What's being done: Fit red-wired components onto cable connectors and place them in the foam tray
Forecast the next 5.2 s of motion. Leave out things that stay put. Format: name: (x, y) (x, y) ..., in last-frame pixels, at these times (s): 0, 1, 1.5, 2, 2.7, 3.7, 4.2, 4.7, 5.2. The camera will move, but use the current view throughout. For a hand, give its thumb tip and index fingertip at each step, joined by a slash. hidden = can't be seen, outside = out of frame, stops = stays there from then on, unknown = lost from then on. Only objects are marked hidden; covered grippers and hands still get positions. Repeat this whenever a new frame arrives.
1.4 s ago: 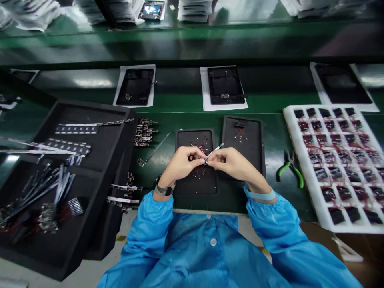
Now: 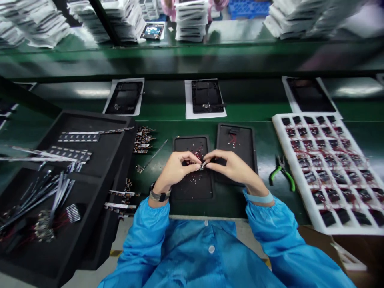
flex cable with small connector board: (205, 163) (274, 123) (298, 109) (298, 110) (256, 101) stops
flex cable with small connector board: (152, 157) (152, 157) (152, 157) (152, 157) (152, 157) (157, 151) (159, 147) (153, 152) (209, 151)

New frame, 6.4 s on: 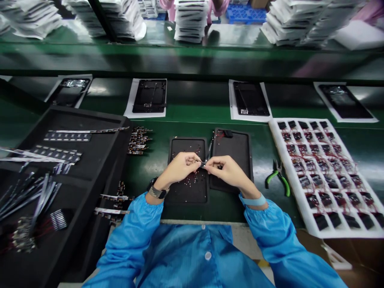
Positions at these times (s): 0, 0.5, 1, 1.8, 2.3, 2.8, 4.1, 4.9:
flex cable with small connector board: (210, 149) (210, 150) (208, 154) (207, 155) (173, 125) (180, 138) (186, 154) (201, 163)
left hand: (202, 165)/(201, 166) (202, 165)/(199, 168) (202, 167)/(198, 170) (202, 169)/(199, 172) (182, 149)/(180, 148) (178, 146)/(176, 147) (189, 157)/(189, 151) (198, 173)/(201, 171)
right hand: (204, 167)/(206, 172) (204, 168)/(204, 171) (202, 171)/(204, 174) (202, 173)/(204, 176) (194, 175)/(187, 172) (188, 197)/(188, 200) (201, 168)/(200, 170) (202, 176)/(202, 179)

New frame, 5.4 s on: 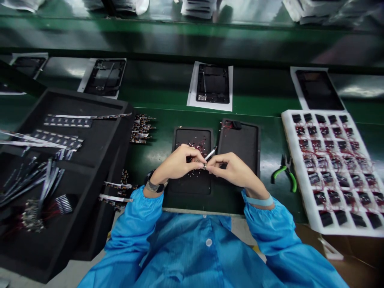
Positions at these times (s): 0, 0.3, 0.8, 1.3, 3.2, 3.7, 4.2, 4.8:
flex cable with small connector board: (209, 155) (209, 155) (209, 155) (209, 155) (292, 92) stops
left hand: (204, 165)/(205, 166) (204, 167)/(204, 168) (204, 166)/(205, 167) (204, 168)/(205, 167) (172, 192)/(174, 179) (37, 147)/(58, 132) (15, 172)/(21, 162) (32, 222)/(22, 227)
right hand: (206, 168)/(207, 172) (205, 170)/(207, 175) (203, 169)/(206, 173) (204, 170)/(206, 173) (244, 148)/(239, 146) (166, 174)/(162, 166) (103, 199)/(112, 192) (70, 203)/(69, 195)

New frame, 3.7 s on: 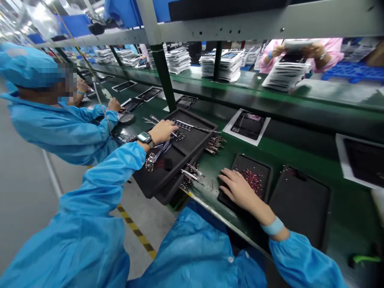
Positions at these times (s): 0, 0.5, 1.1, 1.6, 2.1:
flex cable with wired connector board: hidden hidden (152, 157) (151, 138) (272, 161)
left hand: (169, 133)/(177, 130) (163, 140)/(165, 137) (149, 167)/(147, 167) (146, 152)/(145, 155) (264, 163)/(257, 165)
right hand: (225, 185)/(222, 178) (198, 172)/(201, 172) (168, 168)/(170, 163) (167, 161)/(168, 161) (276, 207)/(275, 198)

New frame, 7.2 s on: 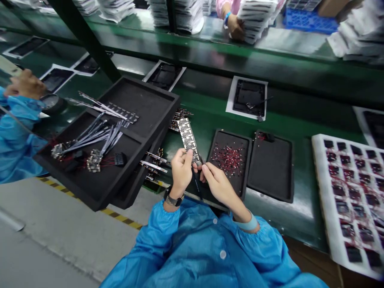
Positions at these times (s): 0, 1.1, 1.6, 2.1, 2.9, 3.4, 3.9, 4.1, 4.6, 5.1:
circuit board panel strip with cables: (189, 142) (184, 142) (185, 141) (188, 143) (190, 141) (190, 138) (190, 136) stops
green-handled cutting pliers: (205, 166) (201, 167) (201, 167) (202, 177) (201, 163) (201, 159) (202, 165) (204, 152) (201, 153) (200, 158)
left hand: (193, 149)/(191, 155) (189, 152)/(189, 158) (191, 152)/(190, 157) (189, 151)/(189, 159) (192, 151)/(193, 157) (190, 136)/(192, 144) (191, 134)/(192, 143) stops
right hand: (202, 166)/(200, 176) (199, 168)/(198, 171) (199, 166)/(198, 176) (199, 165)/(196, 177) (199, 158)/(200, 170) (199, 154)/(200, 165) (198, 151)/(200, 167) (201, 148)/(201, 160) (199, 145)/(198, 155) (198, 143)/(198, 157)

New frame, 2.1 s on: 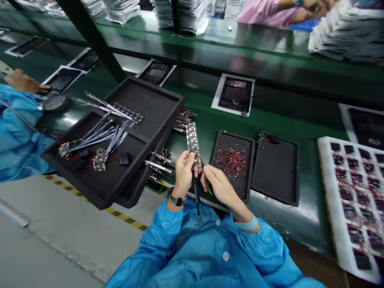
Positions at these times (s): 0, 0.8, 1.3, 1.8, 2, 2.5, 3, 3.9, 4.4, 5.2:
circuit board panel strip with cables: (193, 144) (194, 142) (194, 139) (195, 136) (194, 135) (196, 134) (197, 135) (199, 133) (199, 135) (201, 139)
green-handled cutting pliers: (206, 178) (206, 164) (205, 160) (207, 166) (208, 153) (205, 154) (205, 159) (207, 153) stops
left hand: (194, 151)/(194, 159) (197, 152)/(197, 158) (195, 137)/(196, 145) (196, 135)/(196, 144) (196, 135)/(196, 144) (198, 136)/(197, 145) (198, 136)/(199, 144) (201, 134)/(200, 140) (201, 130)/(200, 137) (202, 135)/(202, 141)
right hand: (204, 166)/(201, 178) (204, 159)/(204, 171) (204, 155)/(205, 166) (202, 152)/(204, 167) (206, 149)/(206, 161) (204, 145)/(202, 156) (203, 144)/(203, 158) (206, 142)/(204, 155) (206, 142)/(206, 156) (207, 141)/(203, 151)

